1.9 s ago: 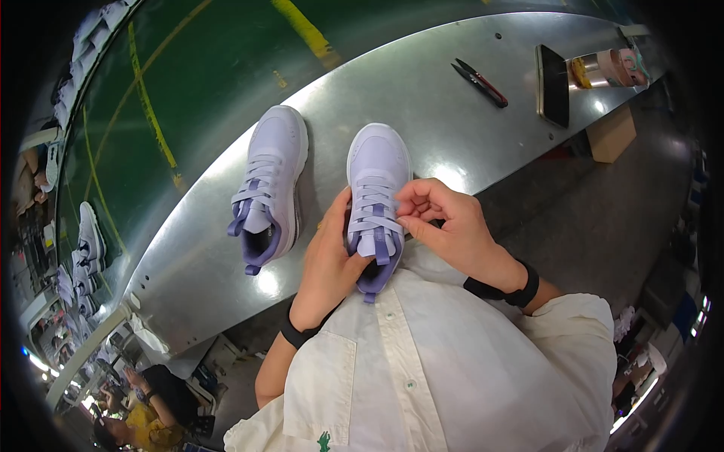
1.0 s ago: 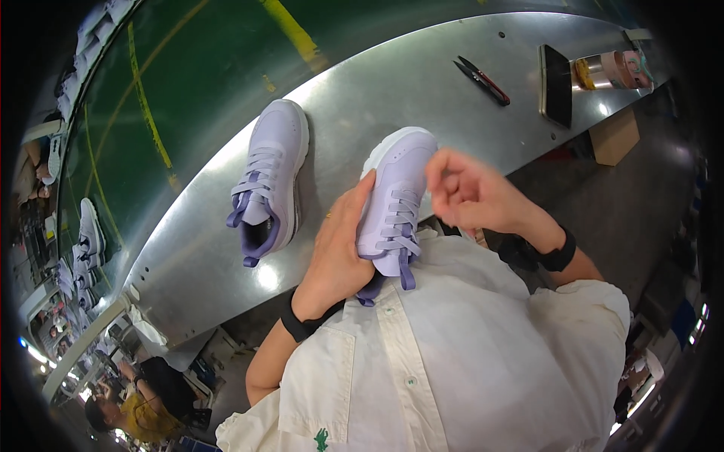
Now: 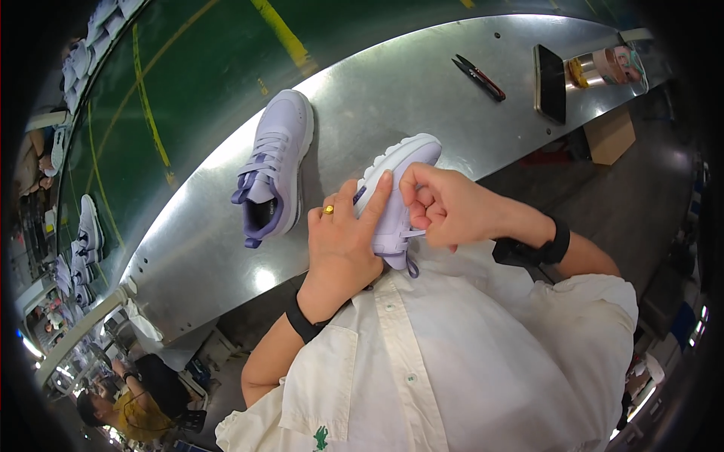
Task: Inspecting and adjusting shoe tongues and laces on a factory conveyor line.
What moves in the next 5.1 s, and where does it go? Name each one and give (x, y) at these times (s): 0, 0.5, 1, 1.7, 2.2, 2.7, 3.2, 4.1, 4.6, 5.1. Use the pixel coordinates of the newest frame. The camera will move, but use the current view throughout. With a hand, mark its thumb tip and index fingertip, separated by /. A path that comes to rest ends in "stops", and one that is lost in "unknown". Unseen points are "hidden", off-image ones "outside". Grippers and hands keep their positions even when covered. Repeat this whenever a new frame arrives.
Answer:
lavender sneaker: (393, 201) (377, 195) (368, 192) (376, 199) (387, 203) (374, 188) (363, 172) (363, 170) (369, 155) (382, 151)
left hand: (371, 239)/(389, 176) (378, 230)/(349, 165) (377, 226)/(334, 164) (368, 234)/(350, 172) (364, 244)/(379, 183) (374, 223)/(353, 166) (357, 215)/(340, 156) (363, 221)/(355, 156) (372, 193)/(354, 142) (390, 183)/(372, 109)
right hand: (424, 233)/(411, 205) (408, 209)/(410, 187) (399, 213)/(397, 192) (419, 215)/(424, 193) (406, 238)/(391, 218) (421, 194)/(418, 150) (392, 217)/(387, 165) (379, 160)/(368, 142) (385, 197)/(370, 149) (406, 169)/(397, 161)

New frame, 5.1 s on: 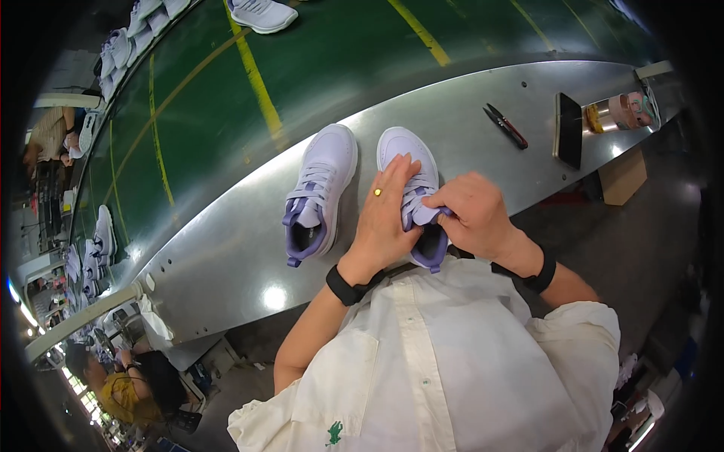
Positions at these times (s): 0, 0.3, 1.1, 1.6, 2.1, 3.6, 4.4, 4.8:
lavender sneaker: (414, 194) (420, 194) (422, 198) (424, 197) (389, 177) (396, 171) stops
lavender sneaker: (320, 192) (320, 192) (320, 192) (320, 192) (333, 199) (330, 198) (325, 201) (332, 201)
left hand: (418, 223)/(408, 155) (423, 212)/(413, 150) (412, 227)/(406, 164) (423, 236)/(407, 171) (328, 233)/(308, 198) (342, 241)/(343, 208) (352, 243)/(341, 207) (344, 249)/(328, 213)
right hand: (435, 213)/(428, 206) (428, 227)/(426, 230) (444, 229)/(429, 185) (444, 229)/(434, 184) (414, 207)/(391, 172) (359, 194)/(345, 191) (360, 202)/(349, 197) (378, 208)/(348, 198)

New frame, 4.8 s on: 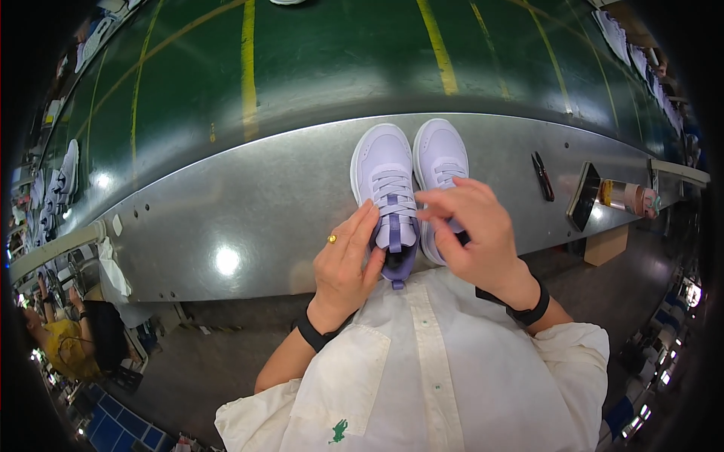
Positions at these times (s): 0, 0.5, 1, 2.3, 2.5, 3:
lavender sneaker: (443, 184) (443, 184) (439, 189) (252, 79) (178, 65) (172, 66)
lavender sneaker: (387, 197) (387, 199) (389, 199) (197, 92) (142, 83) (145, 89)
left hand: (373, 248)/(376, 208) (373, 243)/(361, 204) (372, 238)/(357, 203) (261, 120)/(238, 108) (180, 92)/(173, 84) outside
right hand: (437, 221)/(418, 203) (474, 235)/(491, 190) (446, 247)/(466, 199) (466, 215)/(469, 188) (472, 217)/(469, 202) (466, 230)/(462, 226)

